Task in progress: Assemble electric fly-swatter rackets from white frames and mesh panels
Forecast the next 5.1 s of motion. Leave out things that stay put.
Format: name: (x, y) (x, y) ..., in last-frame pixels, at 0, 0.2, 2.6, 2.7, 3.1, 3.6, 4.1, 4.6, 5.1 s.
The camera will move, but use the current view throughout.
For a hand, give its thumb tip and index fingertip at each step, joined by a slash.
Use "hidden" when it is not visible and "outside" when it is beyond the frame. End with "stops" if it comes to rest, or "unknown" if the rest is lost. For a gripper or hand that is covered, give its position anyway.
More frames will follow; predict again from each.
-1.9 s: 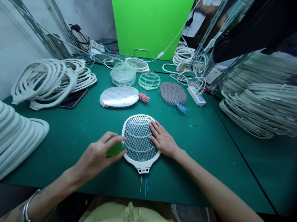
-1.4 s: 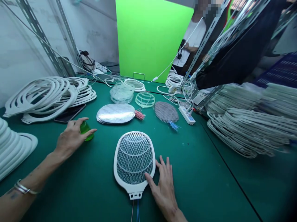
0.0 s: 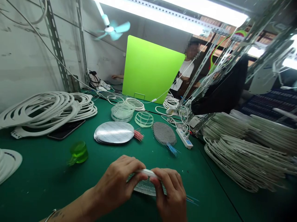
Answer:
white oval racket frame: hidden hidden hidden hidden (51, 107) (109, 73) (158, 197) (123, 186) (104, 188)
white oval racket frame: hidden hidden hidden hidden (54, 108) (113, 72) (161, 203) (162, 203) (165, 199)
left hand: (144, 173)/(146, 171) (143, 172)/(142, 170) outside (26, 78)/(30, 73) (54, 102)/(50, 99) (98, 83)/(103, 86) (114, 166)/(113, 174) (111, 169)/(109, 178) outside/(128, 197)
right hand: (154, 179)/(152, 173) (162, 181)/(160, 171) unknown

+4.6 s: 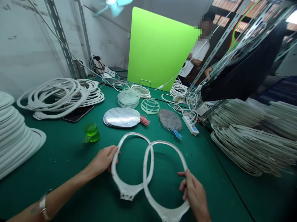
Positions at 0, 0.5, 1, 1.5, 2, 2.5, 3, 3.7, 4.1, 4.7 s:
white oval racket frame: (132, 162) (116, 162) (117, 157) stops
white oval racket frame: (167, 178) (169, 174) (159, 166) stops
wire mesh panel with blue lead: (170, 120) (170, 120) (170, 120) (170, 120) (172, 113) (164, 151) (161, 168) (160, 167) (158, 168) (158, 165)
left hand: (121, 147)/(120, 155) (128, 187)/(138, 169) (146, 177)/(152, 156) (165, 133)/(163, 137) (168, 112)/(174, 111) (152, 155)/(164, 155) (147, 153)/(151, 145) (163, 167)/(165, 155) (165, 170)/(164, 155) (162, 171)/(164, 156)
right hand: (186, 168)/(179, 175) (160, 190)/(167, 172) (163, 167)/(162, 157) (182, 128)/(184, 131) (195, 115)/(182, 122) (176, 159)/(167, 156) (168, 182)/(167, 177) (164, 177)/(161, 176) (163, 178)/(163, 179) (161, 183)/(161, 162)

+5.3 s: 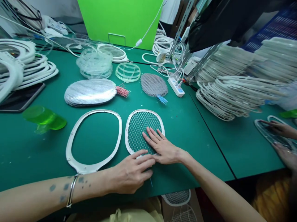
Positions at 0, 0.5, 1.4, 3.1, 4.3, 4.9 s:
translucent green spacer grid: (128, 72) (128, 72) (128, 72) (128, 72) (125, 69) (157, 132)
left hand: (148, 176)/(154, 172) (142, 182)/(149, 176) (150, 189)/(157, 180) unknown
right hand: (147, 156)/(143, 133) (145, 162)/(142, 132) (144, 164)/(142, 134) (129, 72)/(133, 72) (122, 68)/(125, 65) (159, 146)/(154, 147)

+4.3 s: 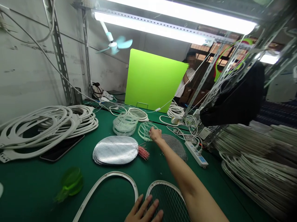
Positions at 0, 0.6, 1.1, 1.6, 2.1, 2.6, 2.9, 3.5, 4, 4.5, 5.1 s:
translucent green spacer grid: (148, 131) outside outside outside outside outside outside outside outside stops
left hand: outside/(163, 211) (154, 200)/(158, 196) (164, 181)/(163, 182) (163, 179)/(162, 181) (163, 180)/(163, 182) (161, 181)/(161, 182) (165, 180)/(164, 178) outside outside outside outside
right hand: (147, 131)/(149, 129) outside outside outside outside (168, 184)/(174, 188) (171, 185)/(176, 186) outside outside outside outside

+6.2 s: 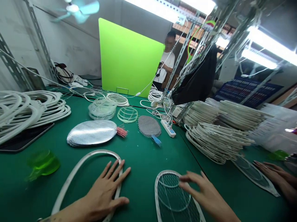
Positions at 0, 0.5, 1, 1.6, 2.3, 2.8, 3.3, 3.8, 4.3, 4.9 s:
white oval racket frame: (90, 186) (115, 176) (115, 176) (115, 176) (115, 176) (118, 182) (115, 181) stops
white oval racket frame: (178, 201) (176, 211) stops
wire mesh panel with blue lead: (178, 200) (176, 209) stops
wire mesh panel with blue lead: (149, 126) (149, 126) (149, 125) (149, 125) (147, 121) (131, 173) (121, 179) (119, 178) stops
left hand: (124, 198)/(130, 168) (146, 140)/(145, 140) (150, 138)/(150, 133) (151, 136)/(151, 132) (142, 121)/(141, 123) outside/(106, 189) (81, 205)/(83, 180) (89, 192)/(93, 178) (122, 184)/(122, 164) (119, 186)/(121, 166)
right hand: (179, 182)/(176, 181) (156, 137)/(158, 140) (155, 137)/(157, 140) (156, 134)/(157, 135) (154, 130)/(152, 128) (135, 199)/(139, 189) (120, 192)/(126, 187) (117, 192)/(125, 190) (116, 194)/(123, 192) (125, 197)/(125, 185)

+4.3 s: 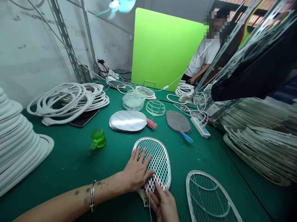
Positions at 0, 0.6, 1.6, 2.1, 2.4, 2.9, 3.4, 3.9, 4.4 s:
wire mesh panel with blue lead: (151, 165) (151, 165) (152, 165) (151, 166) (158, 163) (153, 166) (155, 165) stops
left hand: (156, 171)/(153, 154) (152, 172)/(153, 155) (152, 175)/(153, 156) (148, 180)/(153, 161) unknown
right hand: (153, 178)/(155, 179) (164, 184)/(161, 173) (152, 189)/(155, 160) (152, 198)/(154, 163) (154, 193)/(156, 159) (149, 193)/(147, 160) (150, 195)/(147, 160) unknown

